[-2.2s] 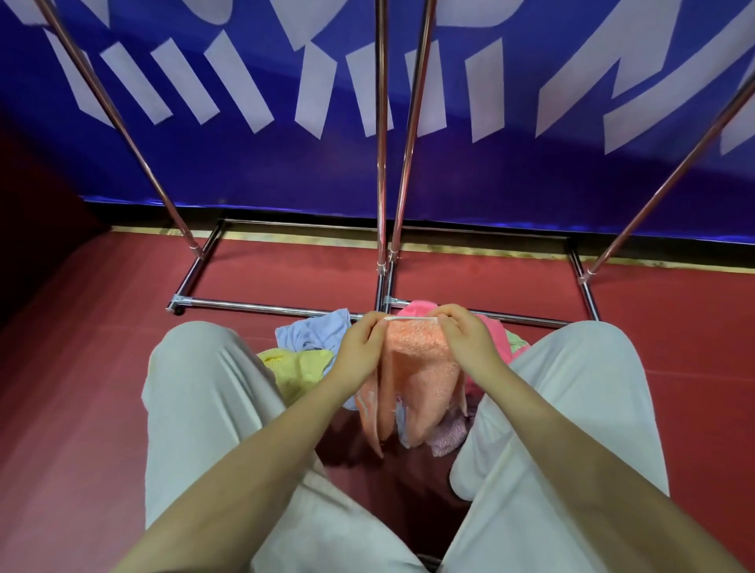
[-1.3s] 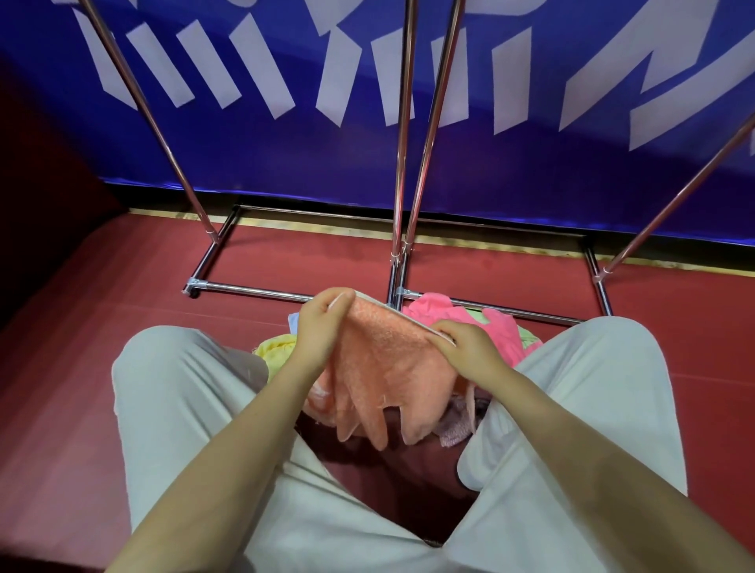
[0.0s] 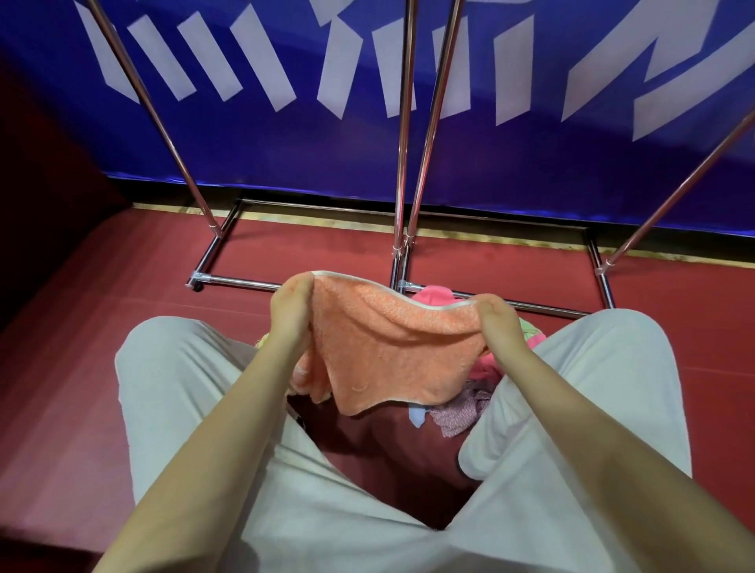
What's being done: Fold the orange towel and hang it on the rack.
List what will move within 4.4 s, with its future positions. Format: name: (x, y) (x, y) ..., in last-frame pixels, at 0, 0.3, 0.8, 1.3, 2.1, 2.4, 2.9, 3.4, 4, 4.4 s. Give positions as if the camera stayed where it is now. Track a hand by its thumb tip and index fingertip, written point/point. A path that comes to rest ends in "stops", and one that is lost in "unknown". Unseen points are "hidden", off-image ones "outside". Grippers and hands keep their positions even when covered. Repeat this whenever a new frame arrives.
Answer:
orange towel: (387, 345) (402, 369) (402, 365) (398, 349) (414, 346) (415, 343) (417, 336) (400, 341) (401, 330) (403, 340)
left hand: (312, 276)/(320, 275) (377, 291)/(387, 298) (390, 301)/(402, 299) (379, 314)/(383, 319) (354, 320)/(351, 324) (347, 323)/(346, 327) (328, 289)/(329, 309) (303, 300)/(305, 297) (300, 281)/(312, 277) (299, 287)/(312, 302)
right hand: (482, 305)/(466, 305) (425, 301)/(417, 291) (423, 304)/(419, 307) (428, 303)/(422, 304) (491, 288)/(483, 288) (507, 297)/(496, 293) (521, 304)/(513, 300) (503, 299)/(496, 296) (508, 300)/(500, 298) (516, 301)/(510, 298)

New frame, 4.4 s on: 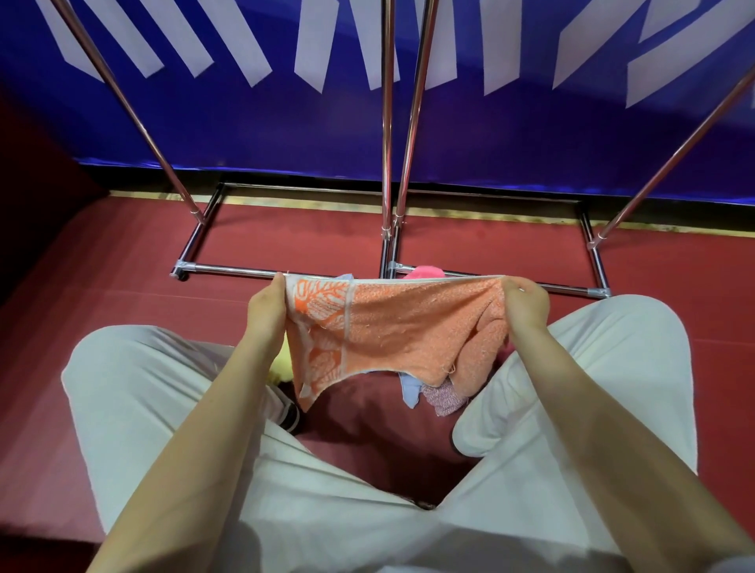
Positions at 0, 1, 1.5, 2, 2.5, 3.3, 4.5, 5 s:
orange towel: (392, 325) (380, 363) (383, 357) (388, 333) (395, 335) (405, 347) (408, 348) (379, 337)
left hand: (281, 274)/(296, 289) (294, 283)/(296, 285) (336, 279)/(341, 287) (362, 277)/(376, 278) (363, 276)/(375, 277) (386, 283)/(395, 269) (399, 287)/(406, 280) (361, 269)/(371, 261)
right hand: (506, 280)/(500, 278) (439, 317)/(451, 330) (421, 295)/(418, 292) (392, 296)/(389, 279) (409, 281)/(404, 284) (404, 277)/(409, 280) (409, 278)/(410, 278) (386, 297)/(392, 298)

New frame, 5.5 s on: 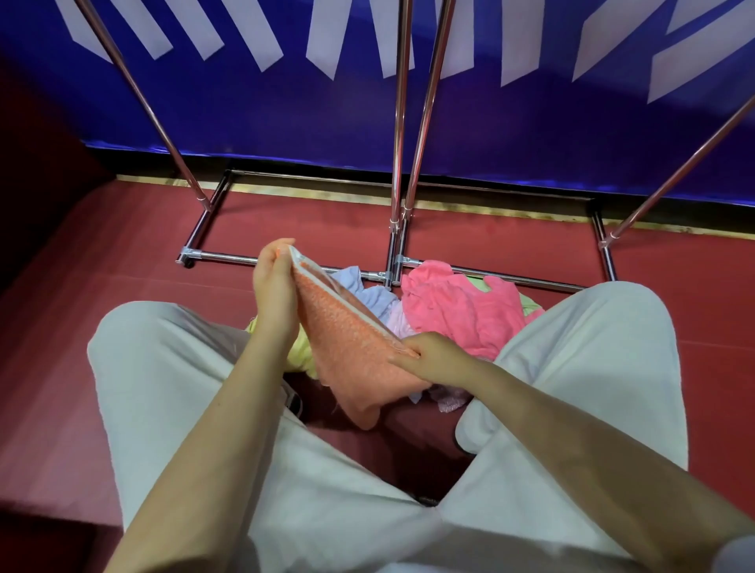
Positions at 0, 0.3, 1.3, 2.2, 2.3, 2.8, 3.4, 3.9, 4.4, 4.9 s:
orange towel: (350, 348) (337, 336) (359, 320) (388, 330) (390, 329) (391, 329) (391, 331) (403, 342) (392, 338) (403, 346)
left hand: (285, 254)/(297, 244) (253, 260)/(263, 249) (262, 257)/(270, 247) (271, 269)/(283, 268) (276, 272)/(290, 274) (336, 279)/(334, 285) (377, 278)/(397, 283) (392, 279)/(408, 277) (390, 283)/(404, 279) (386, 279)/(396, 277)
right hand: (388, 354)/(420, 360) (411, 346)/(424, 350) (460, 295)/(460, 292) (484, 261)/(496, 276) (483, 266)/(497, 280) (434, 278)/(437, 282) (402, 277)/(392, 274) (397, 282)/(397, 270) (399, 282)/(399, 282) (394, 283)/(397, 281)

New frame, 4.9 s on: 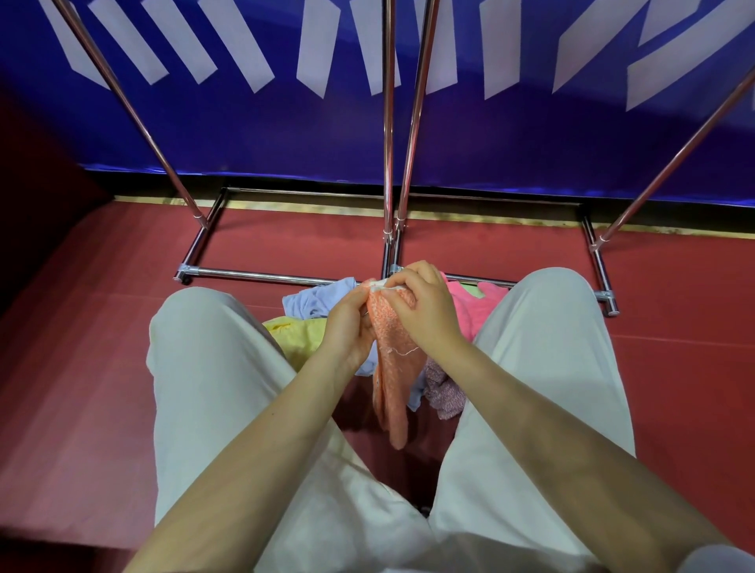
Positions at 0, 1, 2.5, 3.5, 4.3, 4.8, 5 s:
orange towel: (395, 352) (387, 357) (366, 329) (380, 325) (392, 340) (393, 332) (387, 319)
left hand: (376, 287)/(386, 285) (376, 284)/(385, 278) (339, 287)/(351, 283) (348, 279)/(351, 280) (365, 280)/(376, 290) (360, 279)/(368, 297) (359, 278)/(374, 288)
right hand: (385, 290)/(388, 289) (390, 284)/(390, 287) (401, 307)/(414, 301) (404, 284)/(416, 303) (398, 279)/(409, 283) (396, 274)/(406, 278) (391, 275)/(403, 280)

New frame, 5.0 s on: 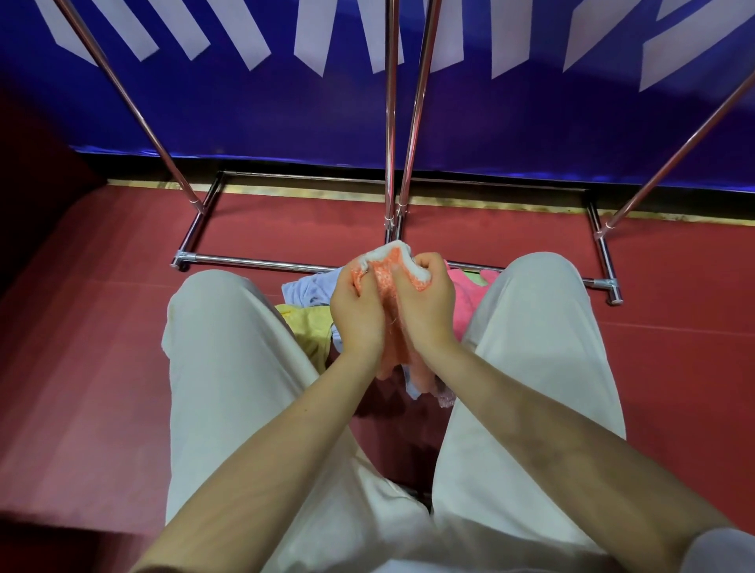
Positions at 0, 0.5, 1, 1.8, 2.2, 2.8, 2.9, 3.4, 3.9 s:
orange towel: (392, 310) (388, 314) (395, 308) (370, 306) (358, 316) (339, 301) (337, 301) (342, 296) (334, 223)
left hand: (362, 267)/(377, 278) (364, 258)/(376, 257) (382, 262)/(393, 258) (339, 262)/(349, 262) (334, 254)/(337, 241) (281, 242)/(294, 237) (280, 242)/(294, 238) (284, 241)/(296, 231) (268, 145)/(285, 148)
right hand: (396, 264)/(408, 270) (392, 269)/(380, 264) (387, 265)/(410, 225) (366, 309)/(369, 288) (361, 332)/(353, 323) (343, 334)/(355, 310) (350, 319)/(359, 309) (355, 312)/(373, 307) (363, 238)/(365, 234)

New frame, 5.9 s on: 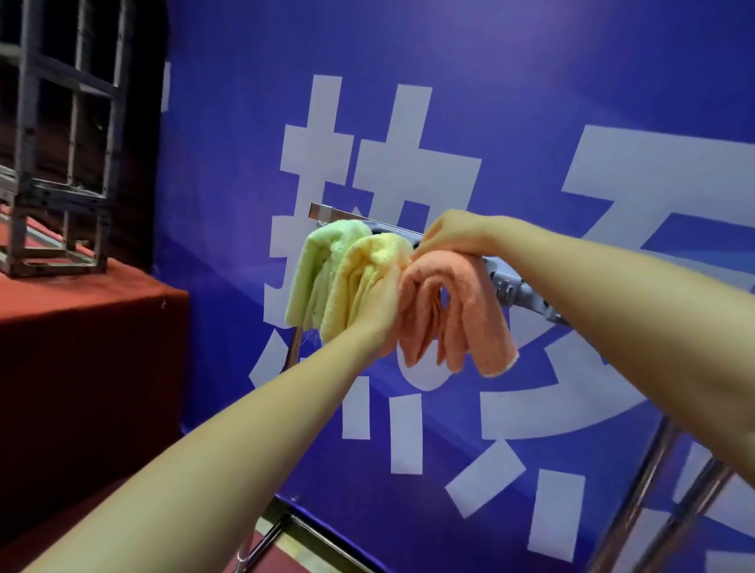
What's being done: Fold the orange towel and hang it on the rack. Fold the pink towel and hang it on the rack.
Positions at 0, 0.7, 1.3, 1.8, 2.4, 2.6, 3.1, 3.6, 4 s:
orange towel: (454, 305) (441, 323) (426, 319) (404, 330) (404, 330) hidden hidden hidden hidden
left hand: (408, 257)/(434, 278) (427, 253)/(452, 271) (414, 276)/(433, 280) (643, 542)/outside outside outside outside outside outside
right hand: (415, 261)/(424, 264) (435, 262)/(429, 276) (476, 268)/(458, 284) (705, 485)/(696, 521) outside outside outside outside outside

